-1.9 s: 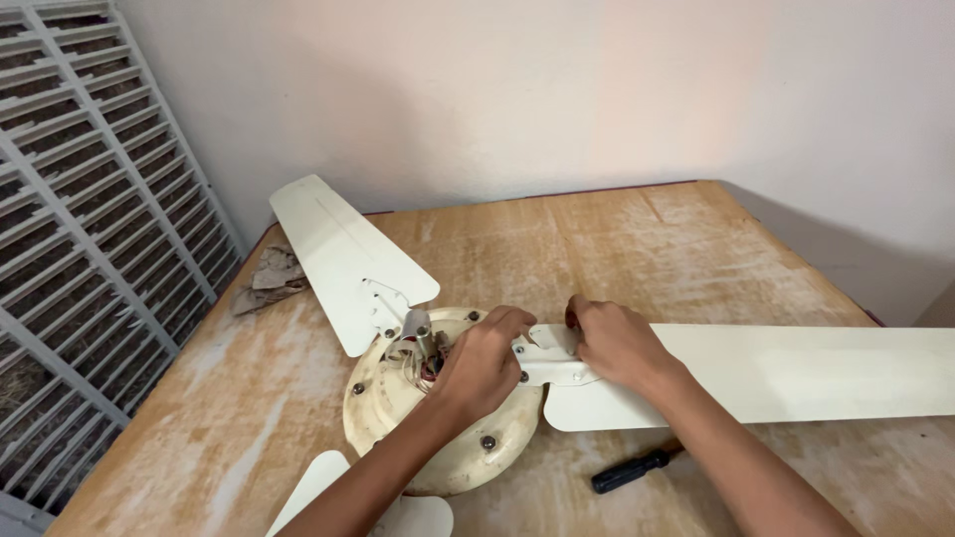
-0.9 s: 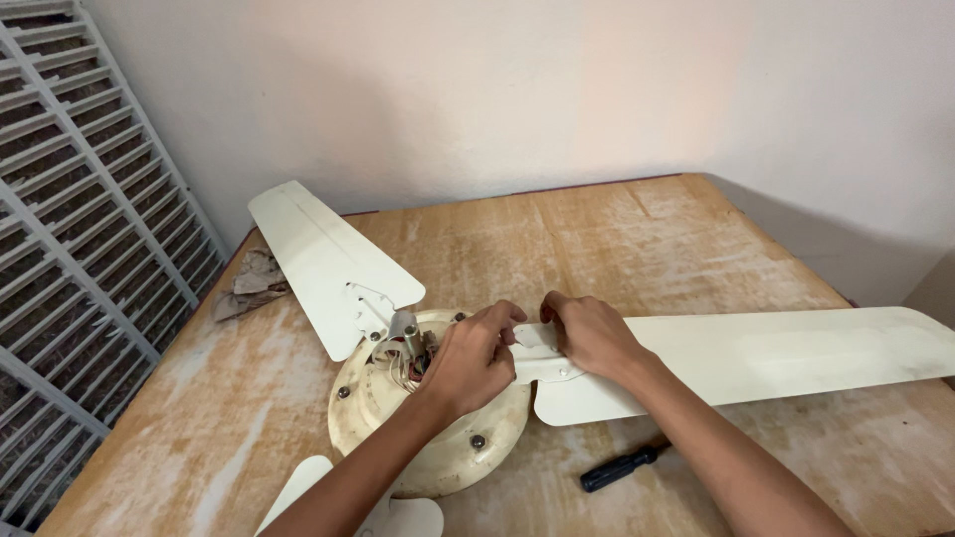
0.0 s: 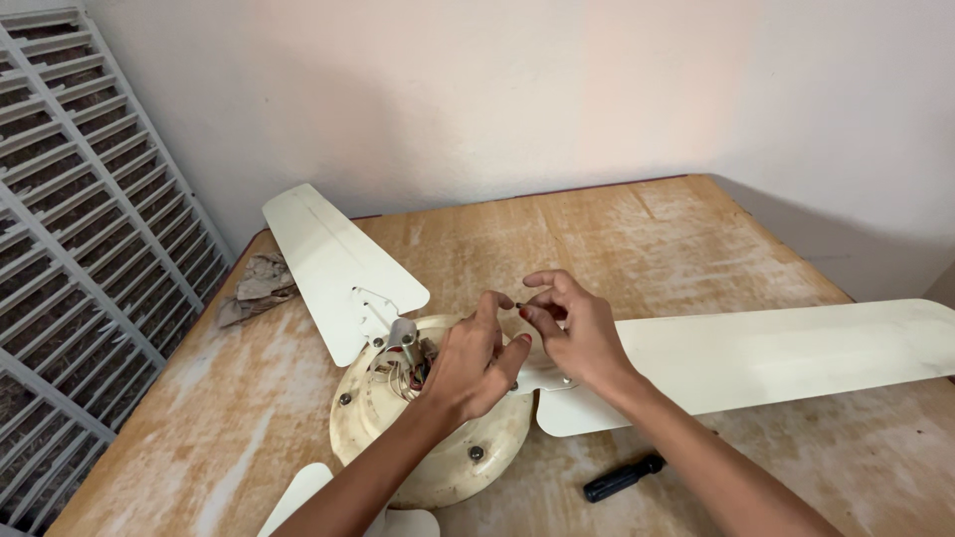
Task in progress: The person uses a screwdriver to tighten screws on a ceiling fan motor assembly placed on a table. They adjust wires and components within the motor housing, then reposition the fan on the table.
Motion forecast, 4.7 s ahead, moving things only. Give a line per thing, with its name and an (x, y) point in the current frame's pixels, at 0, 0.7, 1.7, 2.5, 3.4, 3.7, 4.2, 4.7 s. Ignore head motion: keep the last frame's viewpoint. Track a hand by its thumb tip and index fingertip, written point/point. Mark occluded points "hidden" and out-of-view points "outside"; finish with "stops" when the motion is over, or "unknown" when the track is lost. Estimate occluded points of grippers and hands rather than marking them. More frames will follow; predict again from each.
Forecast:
small metal screw: (518, 304) hidden hidden hidden (506, 353) (506, 352) (506, 350) (498, 345)
left hand: (522, 340)/(507, 304) (529, 330)/(510, 307) (545, 342)/(501, 295) (526, 320)/(501, 303) (457, 363)/(472, 354) (471, 357)/(483, 355) (500, 358)/(494, 351) (496, 355)/(488, 346)
right hand: (530, 313)/(529, 288) (525, 337)/(529, 335) (519, 359)/(515, 339) (529, 347)/(513, 342) (531, 354)/(502, 348) (524, 348)/(508, 346) (529, 348)/(510, 344) (538, 354)/(523, 340)

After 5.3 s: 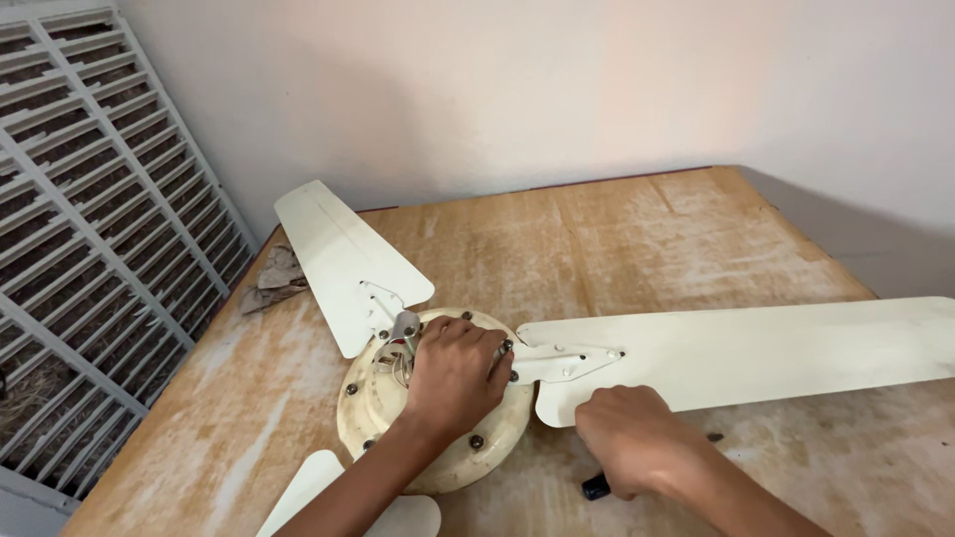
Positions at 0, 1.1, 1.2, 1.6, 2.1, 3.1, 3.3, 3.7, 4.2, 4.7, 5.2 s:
black-handled screwdriver: (607, 482) (566, 288) (563, 289) (560, 289) (557, 293) (516, 285) (515, 287) (519, 284) stops
left hand: (504, 357)/(495, 352) (504, 353)/(501, 331) (502, 352)/(499, 330) (495, 348)/(499, 330) (483, 349)/(501, 321) (495, 343)/(498, 335) (504, 337)/(496, 341) (479, 330)/(493, 314) (514, 324)/(517, 314) (510, 324)/(523, 312) (510, 323)/(512, 313)
right hand: (635, 483)/(623, 463) (588, 273)/(582, 265) (583, 274)/(578, 267) (580, 278)/(577, 269) (570, 284)/(570, 284) (510, 275)/(537, 269) (510, 281)/(528, 261) (512, 284)/(532, 266) (517, 281)/(534, 257) (526, 273)/(536, 232) (520, 279)/(533, 239)

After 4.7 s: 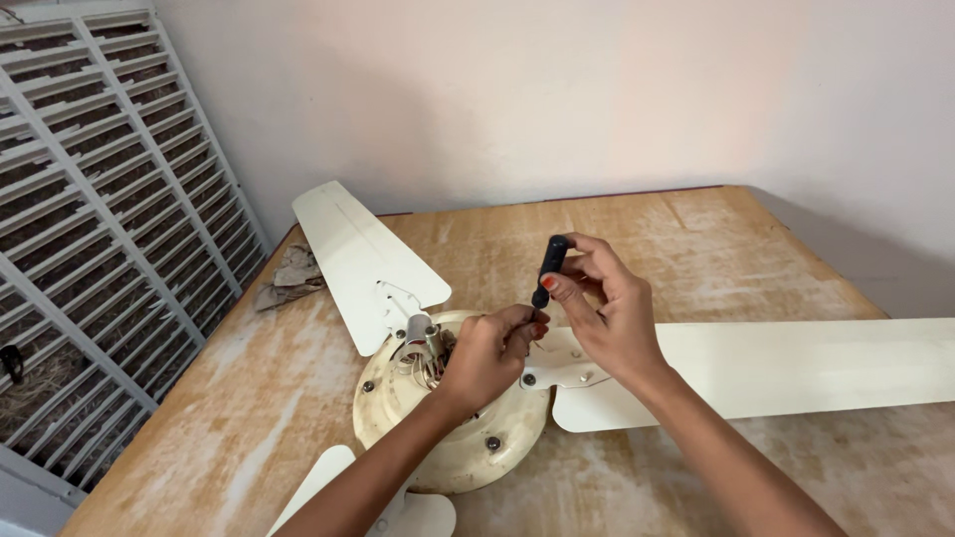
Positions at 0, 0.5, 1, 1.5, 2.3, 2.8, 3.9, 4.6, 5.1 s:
left hand: (529, 329)/(541, 318) (529, 328)/(530, 319) (532, 328)/(535, 311) (526, 327)/(526, 319) stops
right hand: (548, 277)/(558, 237) (543, 283)/(556, 244) (543, 281)/(555, 238) (534, 289)/(539, 240) (526, 299)/(527, 257) (519, 302)/(539, 282) (530, 294)/(543, 253) (524, 298)/(540, 279) (539, 289)/(544, 274)

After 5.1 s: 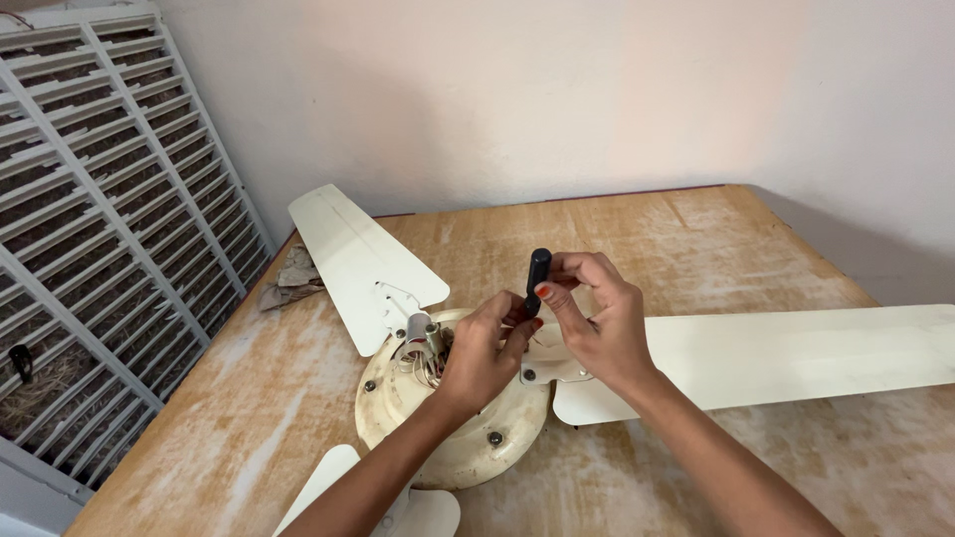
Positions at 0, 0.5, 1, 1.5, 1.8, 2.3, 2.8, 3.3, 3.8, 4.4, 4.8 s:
right hand: (538, 288)/(544, 272) (537, 289)/(538, 260) (527, 299)/(528, 264) (528, 297)/(535, 258) (531, 294)/(536, 268) (533, 292)/(534, 260) (529, 293)/(523, 258) (530, 293)/(527, 258) (528, 297)/(533, 269) (529, 297)/(527, 275) (534, 298)/(523, 279)

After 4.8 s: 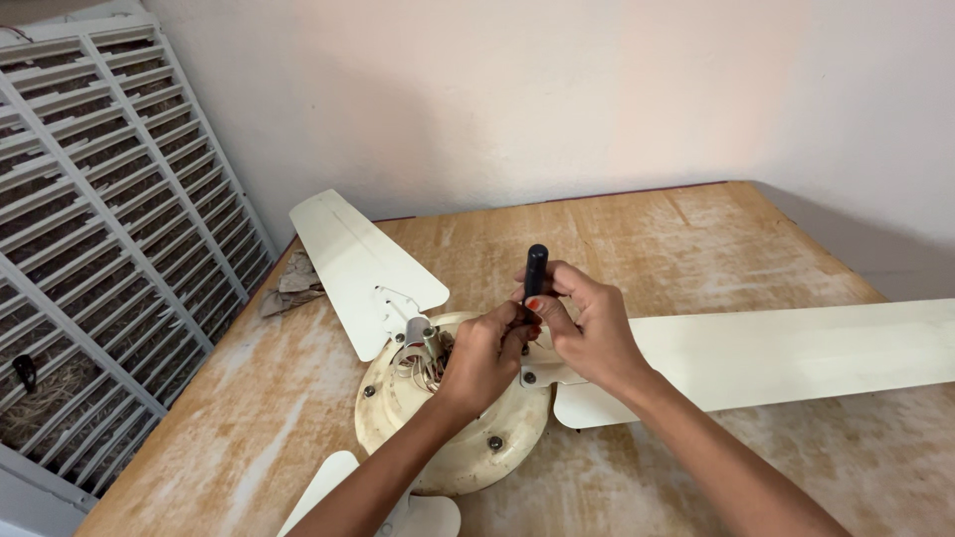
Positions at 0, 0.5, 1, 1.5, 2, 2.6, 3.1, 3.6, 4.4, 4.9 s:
right hand: (532, 300)/(521, 281) (533, 299)/(524, 277) (529, 302)/(535, 283) (526, 303)/(530, 286) (522, 313)/(522, 282) (517, 319)/(524, 286) (520, 318)/(526, 281) (520, 321)/(524, 282) (516, 322)/(537, 297) (516, 319)/(537, 295)

